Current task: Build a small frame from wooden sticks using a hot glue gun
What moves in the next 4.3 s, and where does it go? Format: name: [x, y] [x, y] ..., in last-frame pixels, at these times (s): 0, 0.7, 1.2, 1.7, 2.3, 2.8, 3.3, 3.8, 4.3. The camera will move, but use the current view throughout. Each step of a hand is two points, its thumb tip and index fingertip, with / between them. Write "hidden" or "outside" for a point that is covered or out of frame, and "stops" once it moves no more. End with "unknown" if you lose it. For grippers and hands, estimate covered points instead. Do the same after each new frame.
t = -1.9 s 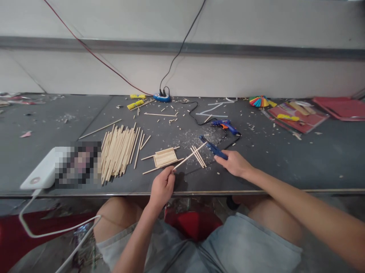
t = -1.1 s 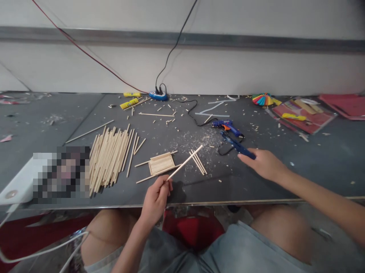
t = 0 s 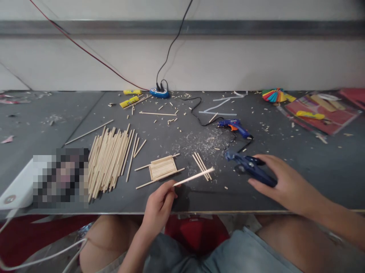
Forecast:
blue cutting pliers: [251, 167] [222, 171] [224, 161] [222, 153] [228, 154] [274, 146] [279, 152] [285, 158] [297, 164]
long wooden stick: [193, 177] [194, 175] [195, 168] [193, 168] [180, 179] [169, 163] [179, 181] [174, 164] [169, 161]
right hand: [251, 179]/[253, 158] [229, 185]/[227, 159] [225, 171]/[232, 171] [223, 163]/[235, 171] [228, 165]/[232, 161] [269, 153]/[277, 153] unknown

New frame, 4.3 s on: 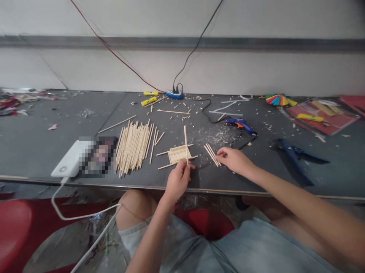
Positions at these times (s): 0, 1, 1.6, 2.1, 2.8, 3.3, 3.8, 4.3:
long wooden stick: [186, 146] [185, 144] [206, 156] [217, 176] [204, 178] [234, 169] [246, 169] [243, 167]
short wooden stick: [211, 156] [210, 152] [218, 159] [230, 171] [230, 183] [226, 181] [232, 178] [232, 175]
left hand: [189, 166]/[191, 166] [188, 165]/[190, 163] [200, 176]/[203, 175] [204, 188]/[205, 187] [216, 179]/[219, 176] [231, 184]/[231, 193] [226, 191]/[228, 185] [226, 190]/[228, 186]
right hand: [217, 157]/[218, 156] [216, 159]/[214, 159] [216, 160]/[216, 161] [231, 168]/[229, 169] [226, 181]/[222, 181] [229, 182]/[222, 179] [246, 166]/[240, 167] [239, 170]/[234, 168]

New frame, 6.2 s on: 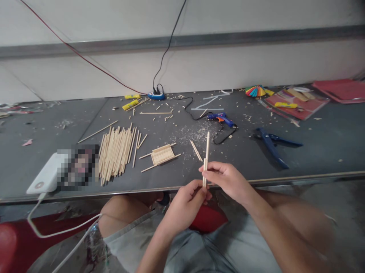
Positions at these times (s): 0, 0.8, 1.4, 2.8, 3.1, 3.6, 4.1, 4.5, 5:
long wooden stick: [207, 157] [202, 159] [202, 158] [201, 158] [202, 158] [202, 159] [192, 159] [189, 156] [186, 156]
short wooden stick: [204, 173] [205, 185] [207, 184] [204, 183] [205, 183] [204, 182] [194, 172] [190, 168] [186, 168]
left hand: [207, 188]/[212, 193] [209, 178]/[214, 184] [211, 176]/[216, 179] [209, 177]/[215, 180] [209, 177]/[215, 181] [208, 177]/[212, 180] [198, 172]/[200, 175] [195, 169]/[195, 172] [192, 167]/[193, 171]
right hand: [203, 172]/[199, 171] [201, 173]/[196, 171] [202, 169]/[196, 166] [202, 171]/[197, 169] [202, 171]/[197, 168] [203, 168]/[197, 165] [253, 131]/[252, 129] [267, 139]/[273, 133] [273, 155]/[275, 139]

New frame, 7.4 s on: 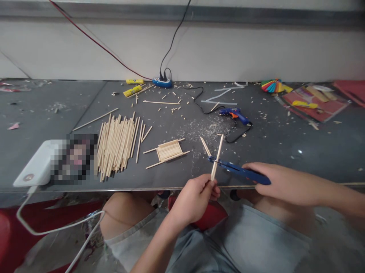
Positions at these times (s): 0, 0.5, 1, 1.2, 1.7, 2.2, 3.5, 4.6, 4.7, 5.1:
blue cutting pliers: [240, 171] [238, 170] [233, 168] [231, 166] [234, 163] [237, 163] [288, 141] [296, 142] stops
long wooden stick: [217, 159] [216, 159] [213, 158] [213, 157] [217, 156] [216, 163] [205, 162] [206, 154] stops
short wooden stick: [213, 172] [211, 171] [209, 171] [208, 170] [212, 168] [214, 170] [203, 162] [207, 150] stops
left hand: [216, 181]/[220, 192] [211, 181]/[215, 193] [208, 180]/[213, 191] [208, 179]/[212, 190] [212, 179]/[214, 190] [214, 177]/[217, 188] [209, 164]/[209, 164] [196, 161]/[195, 155] [188, 158]/[186, 148] [174, 155]/[167, 141]
right hand: [257, 183]/[240, 170] [254, 182]/[239, 170] [245, 179]/[242, 179] [239, 175]/[241, 176] [236, 171]/[243, 173] [236, 169]/[250, 175] [286, 150]/[297, 151] [284, 146]/[299, 147] unknown

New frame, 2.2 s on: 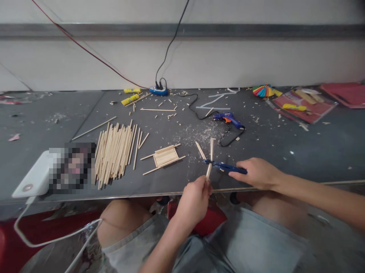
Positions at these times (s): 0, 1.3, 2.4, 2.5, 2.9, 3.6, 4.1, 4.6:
blue cutting pliers: [226, 167] [276, 144] [280, 143] [280, 143] [282, 144] [277, 136] stops
long wooden stick: [210, 167] [199, 167] [201, 159] stops
short wooden stick: [208, 174] [197, 167] [201, 155] stops
wooden stick frame: [166, 156] [166, 156] [166, 156] [166, 154] [165, 153] [197, 155] [188, 149] [186, 143]
left hand: [208, 181]/[212, 192] [203, 169]/[203, 168] [191, 166]/[190, 160] [183, 163]/[181, 153] [170, 161]/[163, 147] [200, 153]/[191, 142] [186, 142]/[189, 144] [181, 134]/[185, 137]
right hand: [230, 172]/[244, 177] [278, 152]/[289, 152] [277, 148]/[291, 148] unknown

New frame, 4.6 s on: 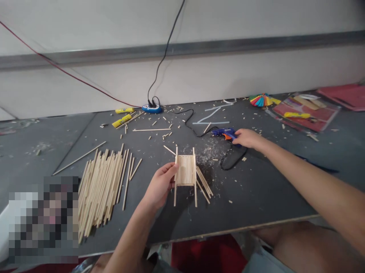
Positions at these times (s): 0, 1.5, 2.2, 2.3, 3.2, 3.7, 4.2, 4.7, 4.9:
wooden stick frame: [186, 170] [189, 171] [188, 175] [186, 173] [197, 174] [197, 178] [187, 173] stops
blue hot glue gun: [227, 134] [237, 152] [226, 161] [226, 161] [224, 163] [223, 166] [226, 168] stops
left hand: [180, 165]/[184, 165] [186, 166]/[187, 166] [184, 170]/[186, 169] [182, 169]/[185, 167] [188, 172]/[192, 170] [189, 176]/[198, 171] [174, 171]/[185, 166] stops
right hand: [232, 142]/[232, 137] [235, 166]/[230, 158] [217, 170]/[217, 170] [216, 170]/[217, 172] [212, 173]/[214, 170] [210, 175]/[212, 174] [214, 175]/[218, 179] [215, 175]/[220, 181] [214, 175]/[220, 182]

